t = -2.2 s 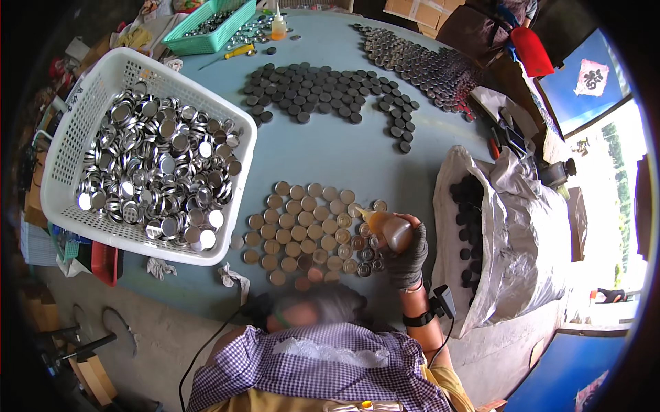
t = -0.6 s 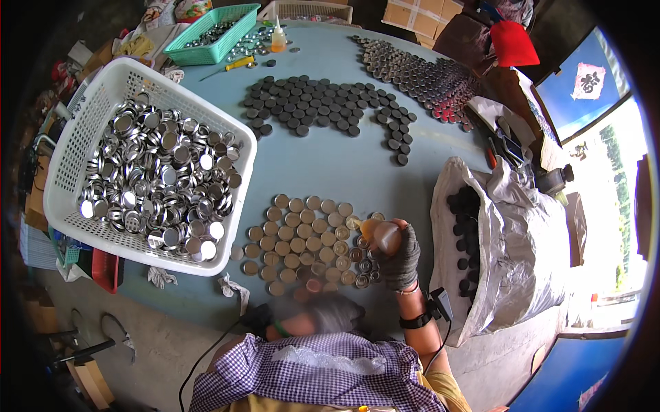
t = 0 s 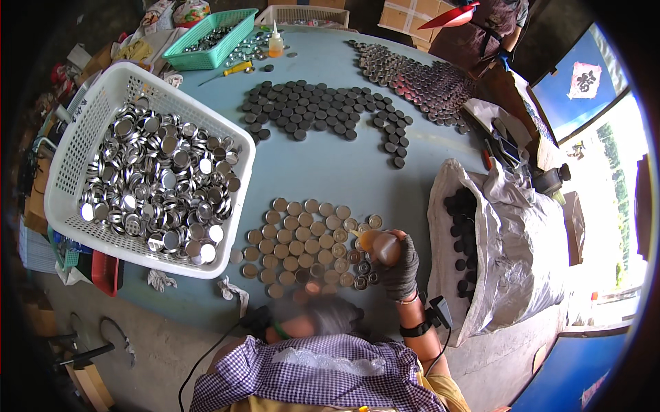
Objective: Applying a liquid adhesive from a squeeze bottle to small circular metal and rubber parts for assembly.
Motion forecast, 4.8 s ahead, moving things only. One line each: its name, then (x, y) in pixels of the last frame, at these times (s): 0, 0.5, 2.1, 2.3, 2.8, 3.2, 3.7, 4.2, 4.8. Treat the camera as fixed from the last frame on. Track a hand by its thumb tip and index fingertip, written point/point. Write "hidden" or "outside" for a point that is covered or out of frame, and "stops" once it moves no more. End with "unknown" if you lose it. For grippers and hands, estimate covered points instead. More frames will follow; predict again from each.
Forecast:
squeeze bottle of amber glue: (379, 245) (380, 238) (369, 228) (370, 222) (375, 230) (369, 226) (373, 228) (366, 235) (366, 242)
right hand: (373, 253)/(390, 232) (372, 246)/(391, 225) (361, 239)/(379, 215) (362, 232)/(381, 209) (365, 238)/(385, 215) (361, 236)/(380, 212) (363, 237)/(384, 213) (358, 243)/(373, 222) (358, 251)/(373, 229)

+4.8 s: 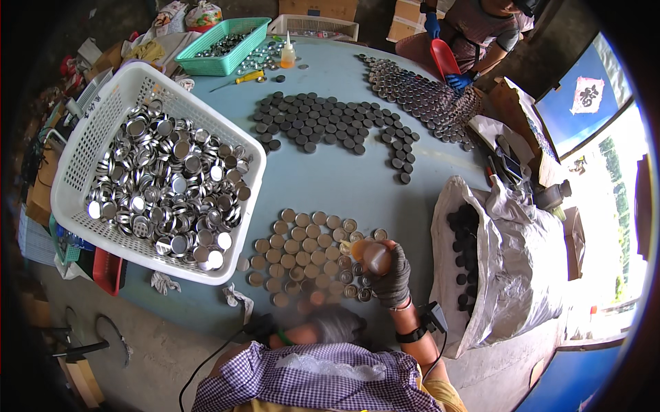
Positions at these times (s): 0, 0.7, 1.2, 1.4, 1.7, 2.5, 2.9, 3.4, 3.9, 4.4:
squeeze bottle of amber glue: (371, 254) (372, 247) (369, 252) (369, 247) (369, 246) (366, 235) (362, 239) (362, 229) (362, 239) (353, 229)
left hand: (359, 333)/(355, 329) (356, 334)/(356, 331) (361, 337)/(356, 333) (354, 331)/(351, 327) (317, 332)/(316, 327) (299, 332)/(296, 328) (297, 331)/(294, 328) (298, 331)/(294, 331) (296, 329)/(294, 326) (289, 327)/(285, 324)
right hand: (363, 263)/(379, 243) (364, 256)/(381, 236) (361, 262)/(376, 240) (360, 259)/(375, 235) (361, 255)/(376, 233) (358, 244)/(374, 221) (355, 249)/(371, 226) (353, 241)/(368, 216) (357, 248)/(370, 226) (345, 240)/(364, 217)

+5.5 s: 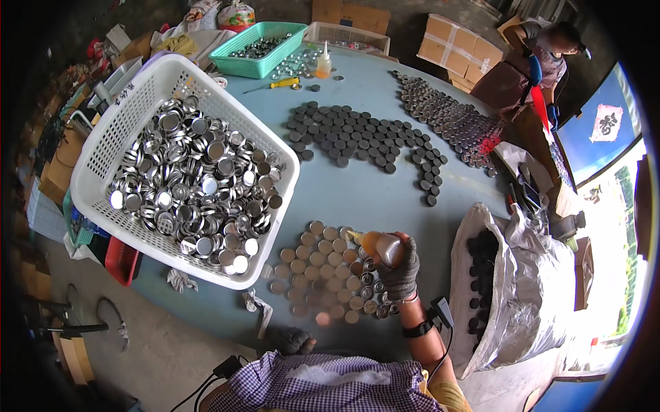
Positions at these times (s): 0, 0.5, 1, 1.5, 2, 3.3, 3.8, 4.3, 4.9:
squeeze bottle of amber glue: (383, 247) (381, 247) (375, 248) (380, 244) (375, 248) (373, 257) (371, 264) (370, 255) (369, 262)
right hand: (373, 253)/(394, 233) (372, 254)/(391, 235) (365, 258)/(383, 236) (370, 251)/(391, 230) (368, 256)/(383, 236) (361, 269)/(379, 245) (362, 275)/(378, 252) (355, 269)/(375, 242) (360, 276)/(373, 251)

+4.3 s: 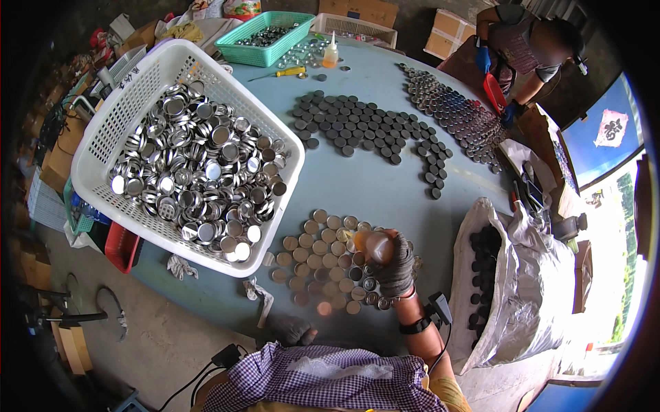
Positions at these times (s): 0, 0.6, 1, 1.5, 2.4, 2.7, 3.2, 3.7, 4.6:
squeeze bottle of amber glue: (373, 245) (373, 252) (374, 247) (388, 261) (383, 267) (380, 260) (385, 266) (384, 259) (393, 276)
right hand: (358, 259)/(379, 232) (363, 266)/(377, 241) (361, 259)/(382, 232) (377, 270)/(398, 248) (370, 278)/(389, 255) (369, 273)/(386, 248) (375, 277)/(393, 253) (372, 268)/(391, 246) (383, 283)/(401, 263)

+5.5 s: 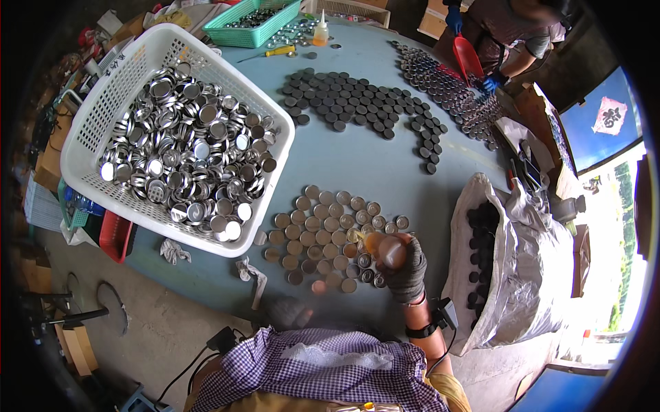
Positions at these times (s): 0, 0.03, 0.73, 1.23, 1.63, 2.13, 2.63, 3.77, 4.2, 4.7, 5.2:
squeeze bottle of amber glue: (386, 249) (386, 249) (385, 250) (391, 266) (384, 268) (385, 276) (379, 271) (383, 267) (394, 292) (389, 291) (386, 299)
right hand: (376, 259)/(393, 237) (377, 259)/(395, 237) (376, 259)/(392, 238) (381, 274)/(402, 254) (374, 277)/(391, 255) (377, 284)/(392, 263) (369, 280)/(384, 258) (372, 276)/(390, 255) (383, 298)/(405, 278) (379, 298)/(399, 278) (375, 307)/(394, 286)

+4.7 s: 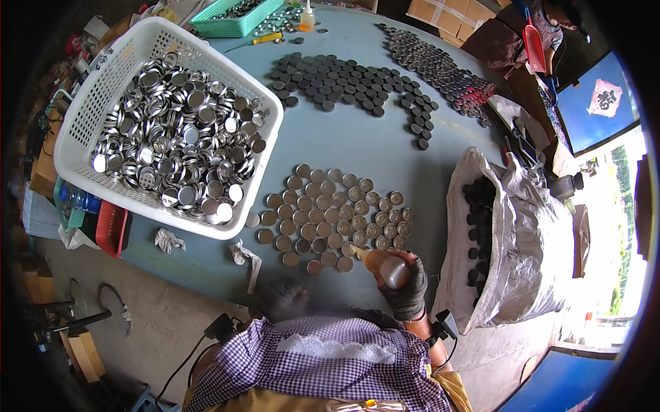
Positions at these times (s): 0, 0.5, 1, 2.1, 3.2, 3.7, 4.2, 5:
squeeze bottle of amber glue: (387, 268) (384, 277) (385, 267) (388, 276) (381, 293) (378, 284) (382, 292) (380, 286)
right hand: (377, 276)/(396, 254) (373, 285)/(391, 263) (376, 276)/(392, 254) (377, 285)/(398, 263) (372, 301)/(387, 279) (366, 295)/(379, 272) (373, 299)/(387, 278) (367, 294)/(385, 269)

